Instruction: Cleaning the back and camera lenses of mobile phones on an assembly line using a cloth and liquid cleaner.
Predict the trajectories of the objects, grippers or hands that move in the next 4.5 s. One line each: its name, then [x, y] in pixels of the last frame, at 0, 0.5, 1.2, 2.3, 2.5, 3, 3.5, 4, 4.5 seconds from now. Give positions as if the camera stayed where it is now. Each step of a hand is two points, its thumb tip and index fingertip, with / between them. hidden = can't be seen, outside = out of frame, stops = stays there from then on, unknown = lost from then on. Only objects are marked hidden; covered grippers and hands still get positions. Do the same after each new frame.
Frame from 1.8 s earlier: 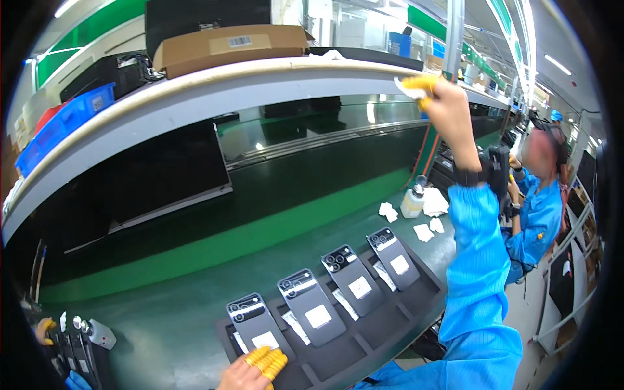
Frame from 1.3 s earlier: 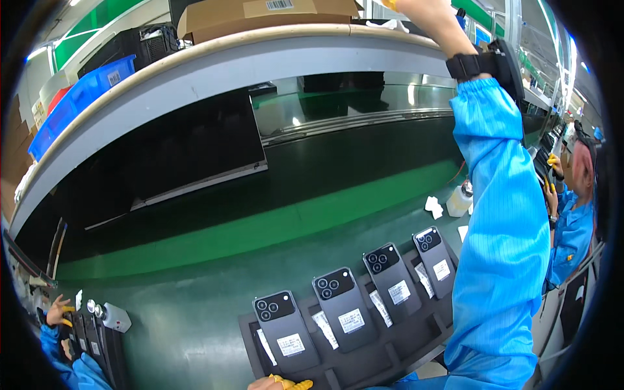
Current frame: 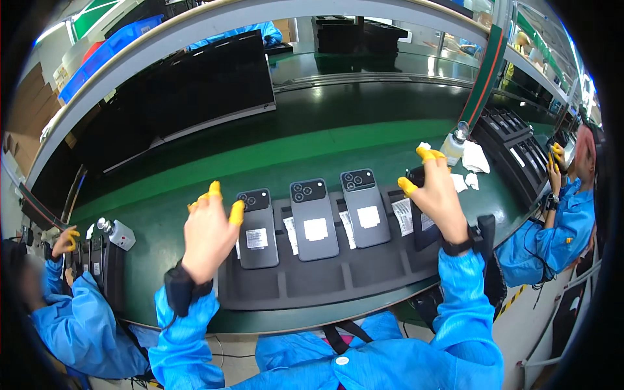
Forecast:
gray smartphone: [256, 229] [258, 234] [247, 250] [210, 224] [233, 231] [256, 257] [262, 275] stops
gray smartphone: [314, 220] [314, 220] [314, 220] [314, 220] [314, 220] [314, 220] [315, 223] [328, 265] [315, 248]
gray smartphone: [366, 209] [366, 209] [366, 209] [366, 209] [366, 209] [366, 209] [370, 207] [373, 236] [376, 229]
gray smartphone: [421, 210] [442, 240] [439, 222] [449, 199] [438, 196] [421, 228] stops
left hand: [236, 206]/[213, 186] [261, 197]/[232, 169] [270, 269]/[236, 215] [169, 208]/[200, 200] [207, 206]/[196, 183] [263, 224]/[241, 195] [325, 187]/[289, 182] [332, 298]/[333, 231] [329, 283]/[312, 210]
right hand: [404, 182]/[421, 149] [408, 279]/[453, 204] [429, 237]/[458, 184] [481, 181]/[459, 178] [430, 181]/[464, 144] [363, 180]/[380, 147] [355, 199]/[375, 140] [365, 276]/[389, 182] [368, 272]/[379, 204]

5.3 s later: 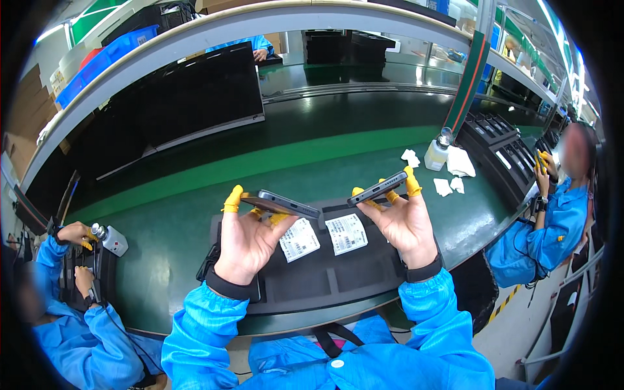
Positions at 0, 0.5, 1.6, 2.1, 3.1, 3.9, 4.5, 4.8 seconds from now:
gray smartphone: [281, 205] [286, 215] [298, 262] stops
gray smartphone: [378, 188] [384, 192] [357, 221] [336, 221] [342, 239] [344, 242] [347, 235] [347, 237]
small white cloth: [443, 187] [443, 187] [443, 187] [443, 187] [426, 174] [436, 184] [449, 166] [451, 153]
left hand: [234, 185]/[274, 198] [242, 178]/[269, 190] [347, 214]/[327, 164] [352, 258]/[352, 185] [352, 273]/[372, 204] [354, 266]/[374, 205] stops
right hand: [409, 172]/[383, 176] [419, 174]/[395, 176] [349, 231]/[373, 164] [341, 252]/[362, 178] [420, 168]/[416, 162] [443, 187]/[438, 181] [461, 165]/[450, 158] [449, 156]/[450, 147]

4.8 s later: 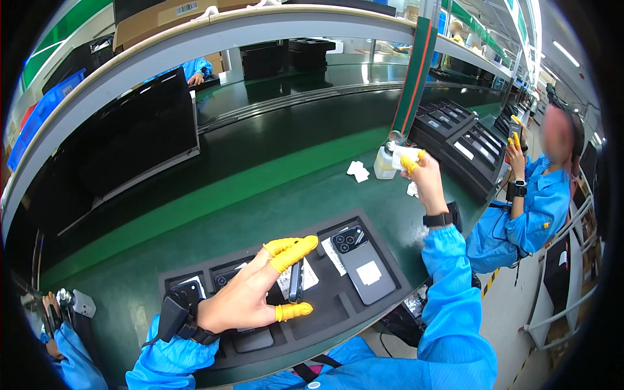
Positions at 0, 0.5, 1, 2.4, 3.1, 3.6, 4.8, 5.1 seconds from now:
gray smartphone: [295, 278] [300, 271] [310, 290] [303, 282] [302, 278] [296, 257] [321, 98] [321, 98]
black compartment tray: [291, 291] [291, 291] [291, 291] [291, 291] [291, 291] [291, 291] [229, 256] [250, 177]
small white cloth: [404, 156] [397, 143] [352, 272] [317, 313] [370, 192] stops
left hand: [307, 314]/[311, 246] [309, 313]/[304, 236] [317, 323]/[314, 255] [315, 316]/[300, 256] [318, 316]/[289, 238] [238, 326]/[210, 266] [149, 301]/[140, 293] [179, 215]/[171, 214]
right hand: [402, 160]/[402, 150] [400, 150]/[395, 146] [368, 277]/[348, 266] [337, 318]/[320, 312] [328, 292]/[328, 210] [268, 258]/[286, 210] [324, 207]/[334, 202] [282, 174]/[287, 154]

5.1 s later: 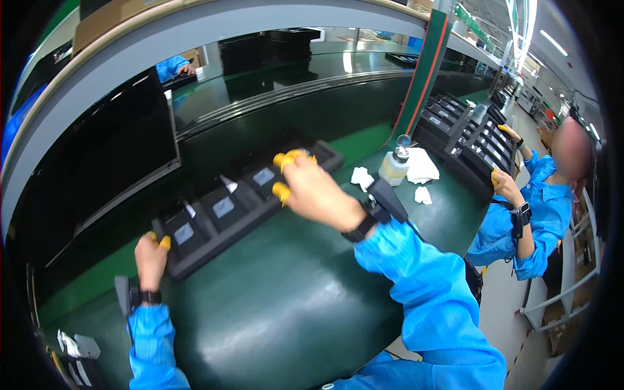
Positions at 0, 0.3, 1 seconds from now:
black compartment tray: [244, 200] [310, 112] [310, 112]
left hand: [165, 238]/[155, 237] [257, 161]/[252, 143] [140, 183]/[128, 155]
right hand: [278, 187]/[281, 164] [292, 241]/[289, 214] [295, 312]/[278, 308]

